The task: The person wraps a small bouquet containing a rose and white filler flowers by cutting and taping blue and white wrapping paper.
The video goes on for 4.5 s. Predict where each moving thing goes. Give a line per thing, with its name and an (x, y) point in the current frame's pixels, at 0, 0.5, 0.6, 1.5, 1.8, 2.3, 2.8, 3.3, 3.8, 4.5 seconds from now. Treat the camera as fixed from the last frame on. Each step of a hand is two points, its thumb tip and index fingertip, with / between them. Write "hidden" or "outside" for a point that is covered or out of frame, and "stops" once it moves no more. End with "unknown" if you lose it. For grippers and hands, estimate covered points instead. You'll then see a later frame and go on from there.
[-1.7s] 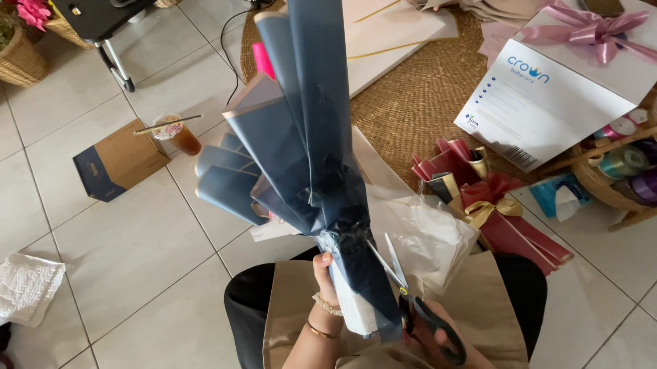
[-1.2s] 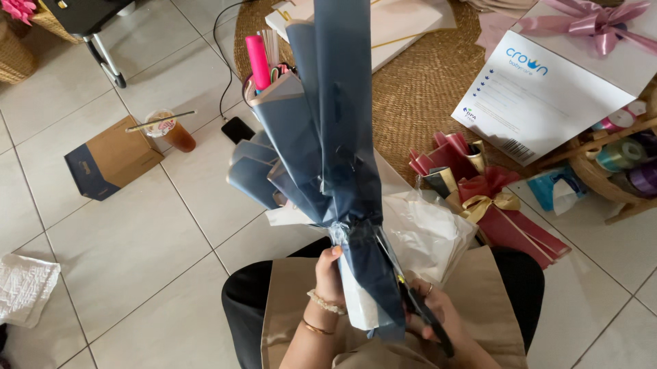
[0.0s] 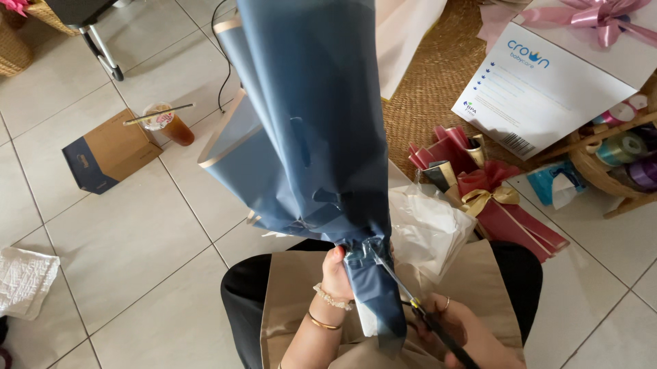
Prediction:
rose bouquet wrapped in blue paper: (323, 169) (334, 173) (335, 173) (313, 169) (308, 167) (313, 175) (325, 176) (304, 174) (304, 174) (325, 182)
black-handled scissors: (416, 304) (430, 306) (432, 306) (424, 305) (417, 297) (421, 298) (424, 292) (409, 266) (389, 265) hidden
left hand: (340, 250)/(379, 237) (353, 251)/(372, 228) (354, 250)/(372, 227) (339, 246)/(363, 224) (338, 243)/(361, 223) (345, 250)/(340, 221) (357, 234)/(344, 209) (331, 237)/(322, 216) (313, 226)/(335, 216) (349, 241)/(345, 220)
right hand: (432, 353)/(419, 318) (472, 338)/(414, 313) (475, 341)/(415, 315) (460, 343)/(429, 334) (440, 341)/(443, 333) (449, 331)/(445, 344) (448, 327)/(460, 363) (417, 291)/(422, 296) (403, 278)/(408, 283) (380, 249)/(376, 240)

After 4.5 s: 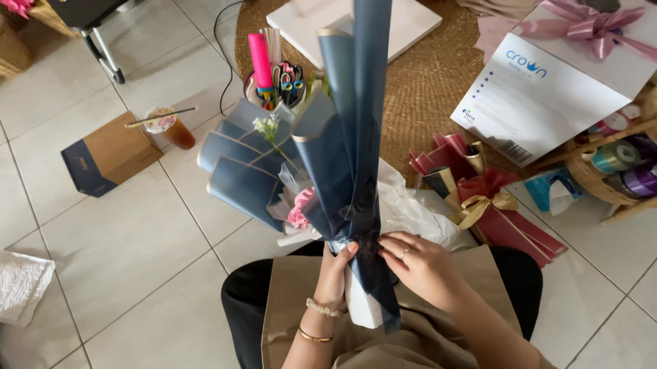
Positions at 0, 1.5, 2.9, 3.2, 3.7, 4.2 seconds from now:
rose bouquet wrapped in blue paper: (331, 184) (343, 184) (351, 188) (348, 190) (343, 182) (371, 161)
left hand: (354, 243)/(349, 223) (369, 249)/(374, 233) (376, 253)/(368, 233) (372, 246)/(362, 230) (350, 237)/(379, 236) (382, 239)/(354, 220)
right hand: (385, 251)/(381, 242) (410, 249)/(407, 248) (399, 259)/(398, 250) (404, 244)/(400, 246) (436, 236)/(402, 235) (393, 262)/(414, 216)

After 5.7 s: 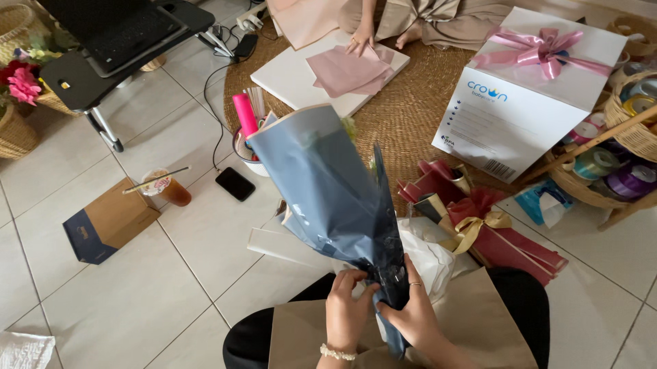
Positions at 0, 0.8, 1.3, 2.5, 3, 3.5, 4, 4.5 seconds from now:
rose bouquet wrapped in blue paper: (349, 215) (337, 217) (332, 202) (359, 195) (340, 207) (330, 211) (329, 209) (320, 207)
left hand: (377, 287)/(366, 278) (359, 284)/(359, 284) (369, 294)/(357, 288) (341, 282)/(349, 266) (359, 280)/(358, 275) (341, 278)/(344, 277) (358, 271)/(356, 272) (343, 270)/(344, 274)
right hand: (379, 303)/(406, 255) (373, 308)/(400, 257) (387, 314)/(398, 252) (403, 306)/(415, 254) (376, 312)/(397, 258) (366, 318)/(385, 259) (365, 305)/(390, 250) (368, 313)/(394, 253)

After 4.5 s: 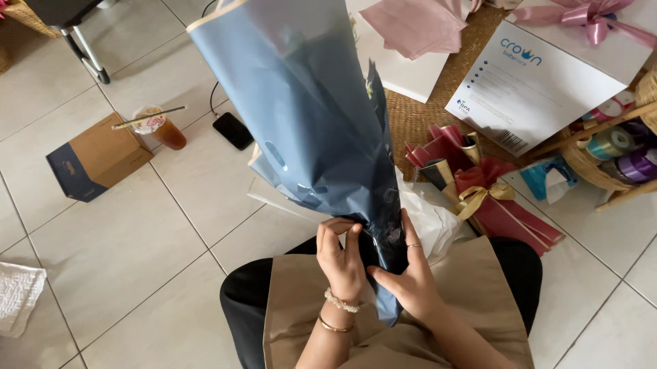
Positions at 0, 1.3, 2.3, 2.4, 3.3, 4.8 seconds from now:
rose bouquet wrapped in blue paper: (334, 159) (394, 151) (370, 171) (369, 170) (396, 174) (386, 185)
left hand: (353, 225)/(354, 229) (265, 238)/(286, 218) (360, 224)/(365, 243) (364, 228)/(368, 244) (366, 227)/(361, 238) (391, 257)/(387, 258)
right hand: (372, 268)/(405, 213) (410, 244)/(408, 216) (422, 259)/(401, 256) (425, 258)/(401, 253) (447, 255)/(406, 240) (457, 265)/(403, 259)

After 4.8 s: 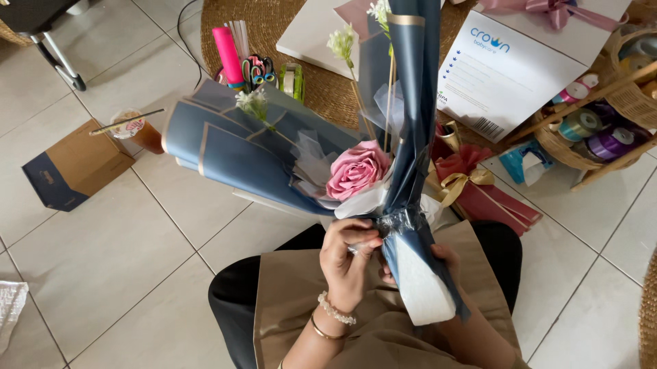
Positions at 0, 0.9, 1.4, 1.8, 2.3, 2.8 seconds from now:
rose bouquet wrapped in blue paper: (364, 169) (264, 177) (273, 180) (286, 178) (301, 178) (298, 181)
black-handled scissors: (350, 234) (350, 234) (346, 236) (369, 234) (364, 307) (352, 297)
left hand: (370, 237)/(367, 238) (273, 212)/(268, 197) (271, 224)/(292, 202) (276, 224)/(279, 196) (293, 232)/(287, 202) (296, 233)/(298, 205)
right hand: (437, 244)/(386, 243) (378, 227)/(367, 224) (364, 245)/(367, 242) (403, 261)/(403, 255) (432, 333)/(421, 335) (422, 320)/(408, 329)

